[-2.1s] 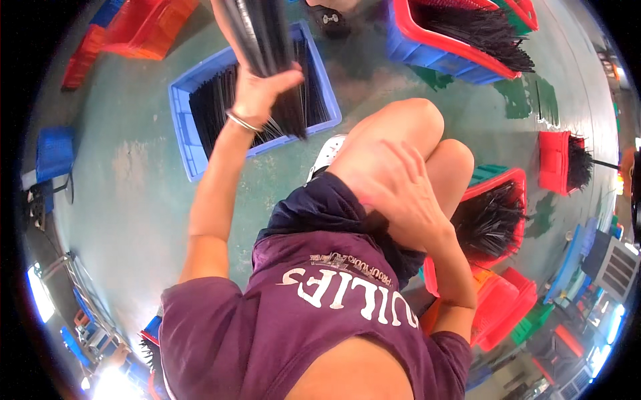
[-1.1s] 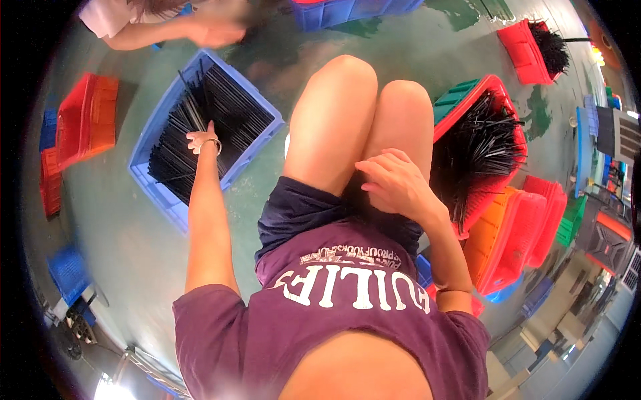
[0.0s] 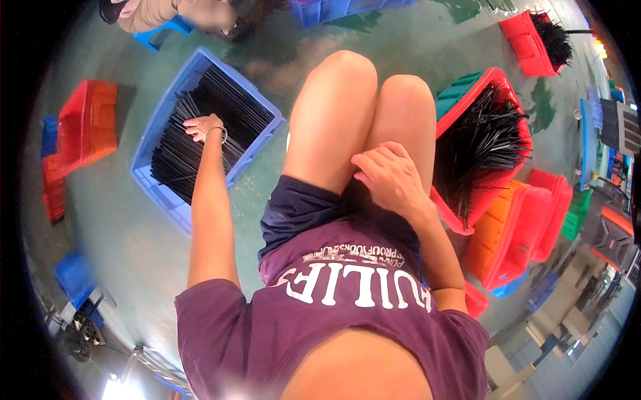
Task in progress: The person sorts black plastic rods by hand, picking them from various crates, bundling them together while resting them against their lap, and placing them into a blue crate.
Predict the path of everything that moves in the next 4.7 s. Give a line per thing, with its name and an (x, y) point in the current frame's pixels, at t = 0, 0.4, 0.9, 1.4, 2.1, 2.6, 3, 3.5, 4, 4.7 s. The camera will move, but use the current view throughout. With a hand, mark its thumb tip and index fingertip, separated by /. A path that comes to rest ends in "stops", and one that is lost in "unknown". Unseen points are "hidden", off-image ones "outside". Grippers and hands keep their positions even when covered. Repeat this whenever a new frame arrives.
bundle of black plastic rods: hidden hidden hidden hidden (456, 140) (454, 147) (476, 166) (534, 179) (498, 208) (463, 191)
left hand: (213, 115)/(184, 125) (188, 128)/(191, 134) (200, 118)/(182, 129) (450, 89)/(458, 66) (443, 155)/(435, 147) (444, 171)/(439, 144) (462, 178)/(474, 160) (517, 189)/(538, 163) (488, 236)/(503, 192) (480, 196)/(485, 182)
right hand: (361, 175)/(362, 164) (361, 173)/(364, 168) (371, 179)/(373, 178) (465, 160)/(485, 158) (453, 149)/(467, 143) (455, 161)/(462, 147) (460, 172)/(471, 163) (518, 177)/(531, 169) (499, 210)/(500, 184) (434, 209)/(481, 198)

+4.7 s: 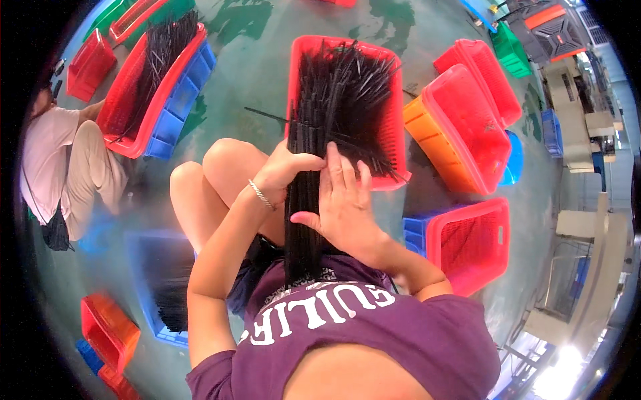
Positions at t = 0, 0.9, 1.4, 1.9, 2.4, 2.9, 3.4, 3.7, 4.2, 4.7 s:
bundle of black plastic rods: (306, 175) (219, 201) (199, 240) (210, 254) (210, 240) stops
left hand: (322, 162)/(326, 145) (222, 208)/(228, 178) (199, 230)/(195, 201) (201, 227)/(199, 197) (189, 209)/(182, 183) (186, 213)/(182, 190) (190, 212)/(185, 189) stops
right hand: (295, 212)/(333, 160) (235, 259)/(236, 203) (159, 165)/(148, 139) (150, 219)/(153, 216) (191, 187)/(193, 183) (193, 195)/(197, 193) (197, 191)/(200, 180) (189, 192)/(195, 183) (185, 195)/(188, 191) (190, 192)/(195, 188)

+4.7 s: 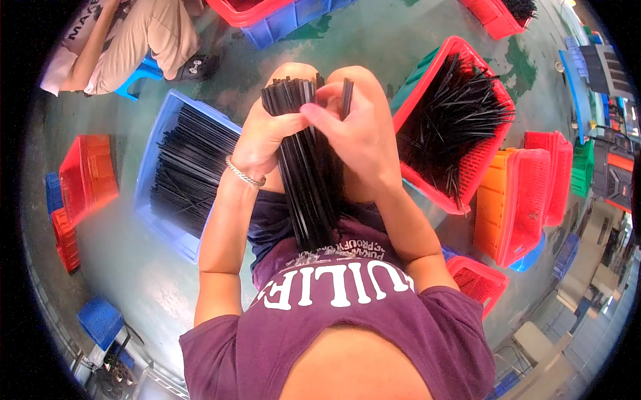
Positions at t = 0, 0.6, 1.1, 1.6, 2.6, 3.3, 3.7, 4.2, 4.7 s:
left hand: (310, 117)/(311, 89) (315, 120)/(313, 88) (308, 118)/(310, 99) (310, 118)/(313, 94) (301, 118)/(308, 100) (311, 122)/(316, 98) (305, 119)/(309, 97) (307, 116)/(308, 103) (317, 120)/(315, 92)
right hand: (319, 100)/(322, 99) (315, 104)/(316, 97) (338, 89)/(338, 95) (329, 91)/(327, 98) (334, 90)/(333, 94) (315, 103)/(316, 96) (318, 97)/(314, 97) (380, 76)/(373, 85) (323, 96)/(325, 94)

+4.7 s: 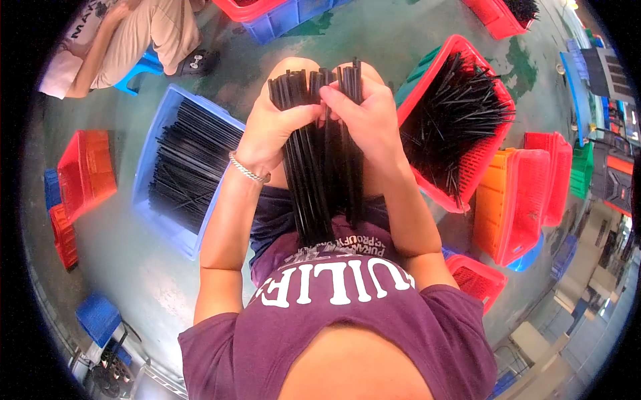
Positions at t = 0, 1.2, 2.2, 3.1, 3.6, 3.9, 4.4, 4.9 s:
left hand: (320, 113)/(319, 85) (316, 114)/(313, 97) (313, 120)/(311, 94) (305, 110)/(306, 98) (311, 115)/(308, 98) (317, 117)/(312, 99) (306, 119)/(306, 98) (297, 111)/(301, 92)
right hand: (327, 89)/(328, 88) (337, 92)/(339, 95) (317, 100)/(320, 93) (362, 84)/(360, 83) (322, 102)/(319, 99) (328, 97)/(327, 97) (333, 98)/(337, 97) (337, 94)/(337, 97)

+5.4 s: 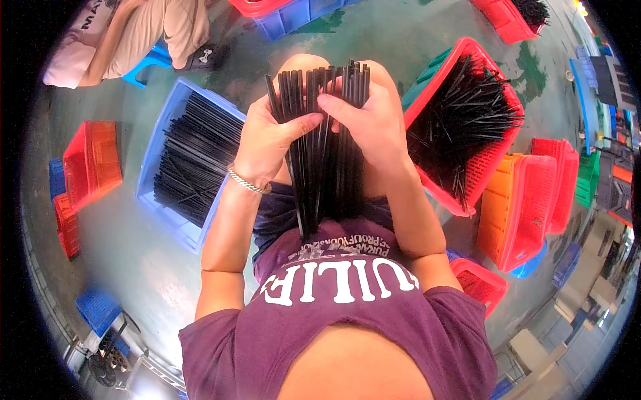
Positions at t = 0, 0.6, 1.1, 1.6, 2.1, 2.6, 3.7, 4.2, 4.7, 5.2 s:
bundle of black plastic rods: (322, 150) (323, 149) (326, 149) (322, 146) (340, 125) (360, 154) (371, 120) (321, 147) (284, 206) (188, 214)
left hand: (316, 115)/(317, 96) (303, 107)/(306, 87) (308, 109)/(311, 93) (305, 112)/(309, 91) (312, 104)/(309, 88) (295, 103)/(296, 101) (370, 135)/(347, 105) (331, 119)/(326, 110) (277, 163)/(277, 128) (198, 216)/(197, 193)
right hand: (322, 99)/(326, 94) (320, 99)/(320, 94) (315, 98)/(315, 96) (310, 94)/(318, 83) (316, 101)/(325, 80) (385, 121)/(371, 94) (362, 72)/(367, 47) (385, 69)/(394, 44) (319, 245)/(299, 255) (298, 235)/(267, 253)

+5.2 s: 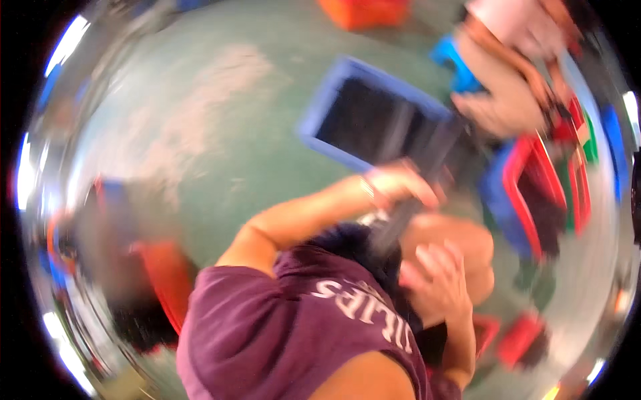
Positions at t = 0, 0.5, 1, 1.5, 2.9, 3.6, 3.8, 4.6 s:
bundle of black plastic rods: (421, 180) (430, 116) (410, 141) hidden hidden hidden hidden hidden
small bundle of black plastic rods: hidden hidden hidden hidden hidden (396, 382) (406, 394) (484, 316)
left hand: (432, 201)/(439, 193) (438, 131)/(425, 107) (419, 154)/(412, 139) (477, 167)/(482, 152) (447, 331)/(450, 324) (433, 328)/(450, 322) (418, 367)/(441, 380) (506, 310)/(499, 317)
right hand: (417, 284)/(408, 266) (436, 287)/(444, 278) (451, 297)/(454, 293) (464, 300)/(467, 295) (402, 347)/(402, 355) (406, 372)/(405, 369) (416, 384)/(415, 380) (409, 332)/(412, 336)

